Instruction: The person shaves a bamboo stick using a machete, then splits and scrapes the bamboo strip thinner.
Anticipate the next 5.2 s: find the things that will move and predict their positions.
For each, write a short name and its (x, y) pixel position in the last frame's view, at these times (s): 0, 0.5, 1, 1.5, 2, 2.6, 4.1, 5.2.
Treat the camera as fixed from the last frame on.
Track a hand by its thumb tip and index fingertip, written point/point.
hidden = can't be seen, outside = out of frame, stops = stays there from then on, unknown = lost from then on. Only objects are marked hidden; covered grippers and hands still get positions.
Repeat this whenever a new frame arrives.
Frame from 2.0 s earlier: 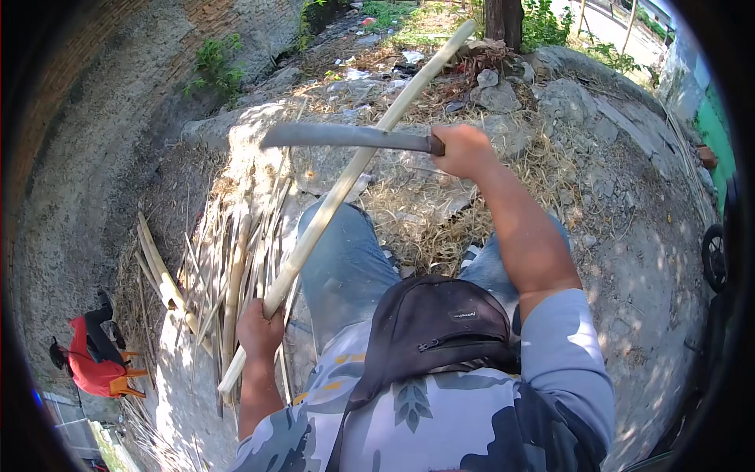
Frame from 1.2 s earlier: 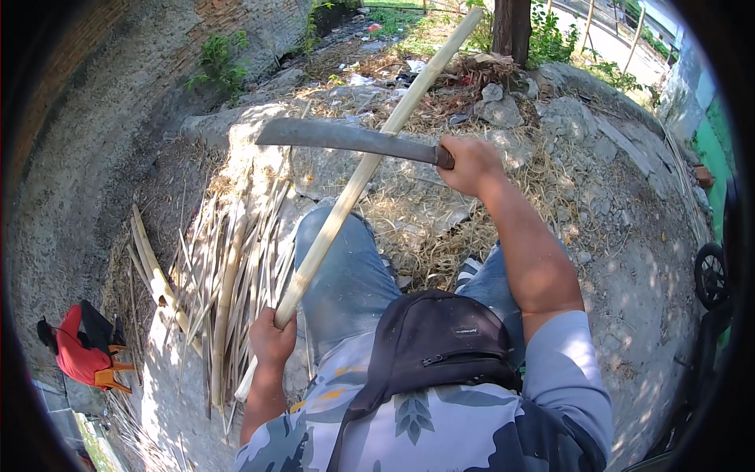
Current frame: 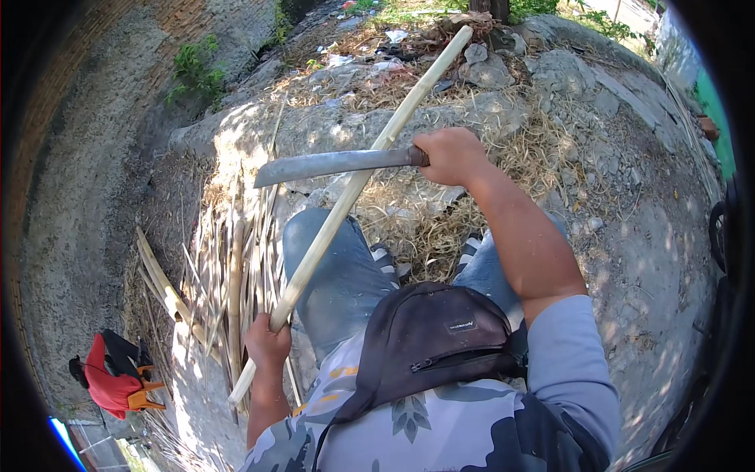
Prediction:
machete: (348, 160) (357, 140) (344, 197) (333, 238) (339, 171) (352, 132) (327, 178) (445, 38)
long pale bamboo strip: (340, 210) (329, 215) (337, 213) (344, 192) (343, 197) (341, 196) (350, 188) (308, 211)
left hand: (281, 321)/(275, 325) (279, 325)/(269, 328) (284, 327)/(275, 332) (291, 309)/(282, 318) (292, 311)/(282, 319) (293, 315)/(284, 323) (293, 292)/(284, 296) (263, 330)/(255, 334)
right hand: (426, 165)/(427, 154) (433, 157)/(436, 148) (413, 176)/(413, 164) (392, 200)/(388, 189) (416, 168)/(418, 154) (431, 153)/(433, 141) (409, 166)/(413, 153) (468, 116)/(476, 111)

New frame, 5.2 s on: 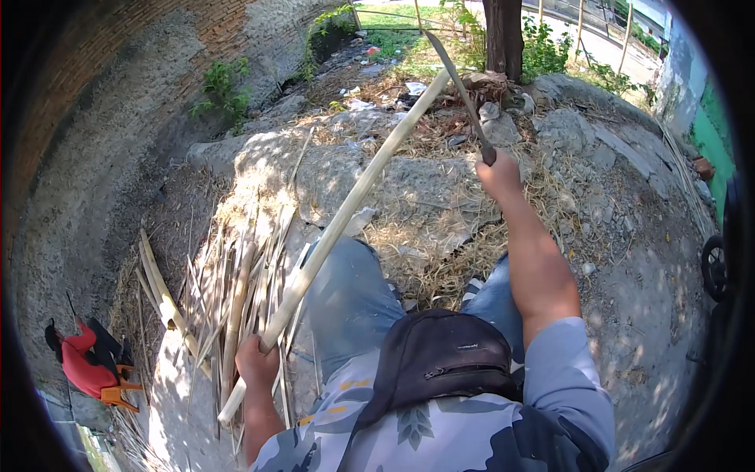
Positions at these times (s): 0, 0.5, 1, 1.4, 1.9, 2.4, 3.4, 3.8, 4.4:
machete: (465, 97) (367, 198) (365, 180) (342, 231) (456, 106) (443, 106) (370, 128) (346, 221) (361, 179)
long pale bamboo strip: (329, 238) (353, 218) (359, 218) (363, 219) (332, 232) (377, 233) (379, 227) (374, 203) (371, 212)
left hand: (272, 344)/(263, 347) (302, 308)/(289, 311) (314, 306)/(294, 312) (325, 307)/(306, 313) (296, 328)/(276, 334) (331, 321)/(310, 327) (340, 322)/(335, 326) (346, 318)/(335, 324) (345, 322)/(329, 325)
right hand: (479, 166)/(485, 162) (439, 203)/(441, 192) (436, 200)/(434, 196) (410, 221)/(409, 214) (471, 169)/(478, 169) (424, 166)/(433, 172) (425, 182)/(432, 176) (422, 217)/(421, 209) (425, 208)/(424, 200)

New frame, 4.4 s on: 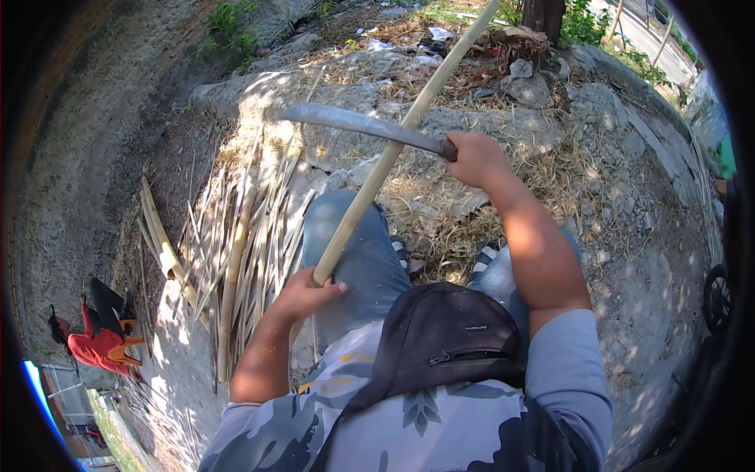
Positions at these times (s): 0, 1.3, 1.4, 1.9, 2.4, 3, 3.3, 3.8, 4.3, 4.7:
machete: (374, 126) (401, 98) (446, 79) (364, 179) (398, 113) (379, 159) (377, 159) (417, 89) (375, 138) (355, 197)
right hand: (446, 167)/(446, 157) (464, 156)/(466, 147) (479, 145)/(482, 138) (444, 175)/(441, 167) (466, 157)/(469, 147) (454, 177)/(454, 157) (449, 175)/(456, 159) (468, 151)/(473, 140) (451, 168)/(454, 157) (433, 183)/(435, 171)

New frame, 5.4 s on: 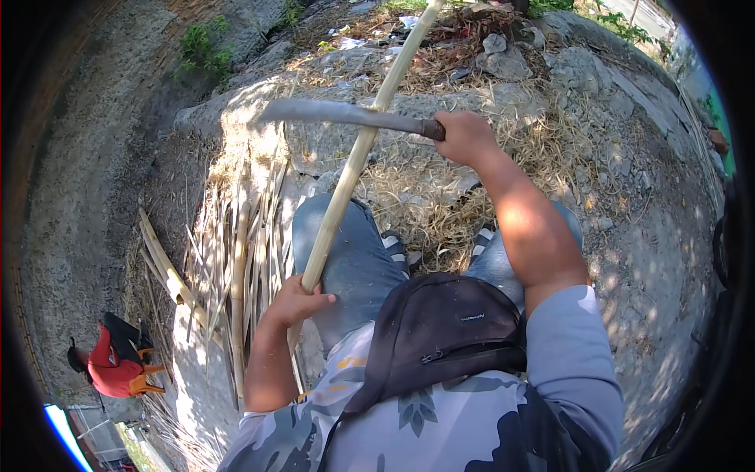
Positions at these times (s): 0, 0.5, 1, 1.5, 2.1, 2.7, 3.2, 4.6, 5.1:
machete: (357, 116) (340, 196) (344, 174) (359, 118) (375, 101) (386, 84) (348, 188) (410, 59) (372, 111)
right hand: (434, 149)/(435, 138) (420, 159)/(417, 150) (426, 159)/(424, 148) (440, 140)/(443, 133) (453, 133)/(453, 127) (455, 132)/(456, 123) (424, 157)/(421, 149) (458, 120)/(465, 113) (451, 146)/(449, 135)

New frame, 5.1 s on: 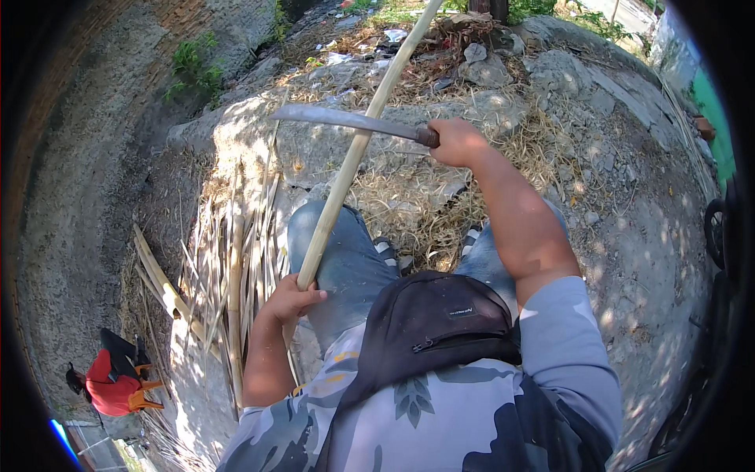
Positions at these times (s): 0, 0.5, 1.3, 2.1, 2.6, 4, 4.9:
machete: (360, 122) (382, 102) (341, 172) (347, 160) (378, 95) (413, 60) (332, 189)
long pale bamboo strip: (350, 163) (351, 167) (354, 154) (349, 174) (348, 170) (365, 189) (347, 182)
left hand: (328, 296)/(312, 292) (325, 301)/(308, 297) (326, 297)/(314, 295) (328, 291)/(316, 295) (330, 294)/(315, 294) (321, 310)/(305, 317) (322, 284)/(316, 295)
right hand: (435, 151)/(433, 141) (441, 142)/(447, 132) (417, 170)/(416, 161) (420, 164)/(421, 158) (433, 139)/(433, 132) (450, 121)/(454, 117) (409, 174)/(406, 164)

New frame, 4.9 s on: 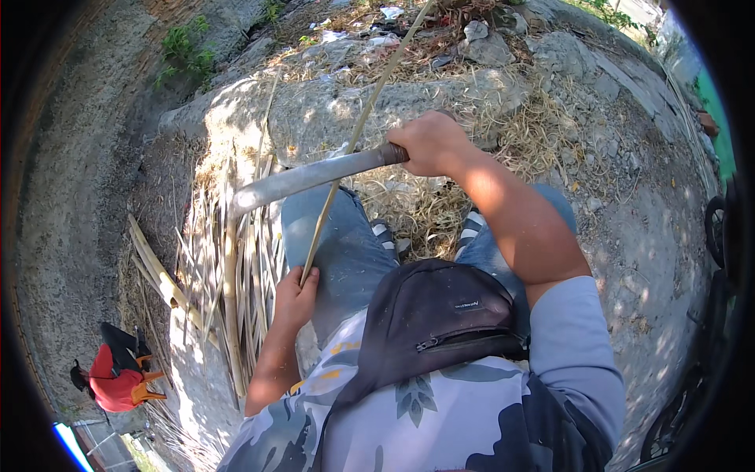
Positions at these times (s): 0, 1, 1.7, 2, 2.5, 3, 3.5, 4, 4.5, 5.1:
machete: (327, 171) (412, 43) (344, 104) (326, 181) (348, 115) (362, 100) (356, 80) (334, 176) (346, 118) (332, 201)
long pale bamboo strip: (343, 163) (338, 162) (341, 161) (340, 162) (346, 164) (353, 161) (350, 160) (347, 152) (343, 169) (342, 180)
left hand: (317, 271)/(312, 282) (313, 269)/(311, 281) (324, 273)/(312, 281) (321, 272)/(313, 280) (316, 269)/(312, 282) (311, 265)/(311, 284) (312, 269)/(311, 284) (305, 270)/(306, 286) (301, 299)/(301, 315) (310, 303)/(311, 312)
right hand: (409, 154)/(407, 144) (445, 105)/(448, 98) (421, 129)/(423, 119) (404, 154)/(398, 146) (432, 129)/(427, 124) (441, 126)/(440, 118) (434, 123)/(434, 114) (416, 146)/(410, 135) (433, 130)/(428, 120) (411, 161)/(405, 151)

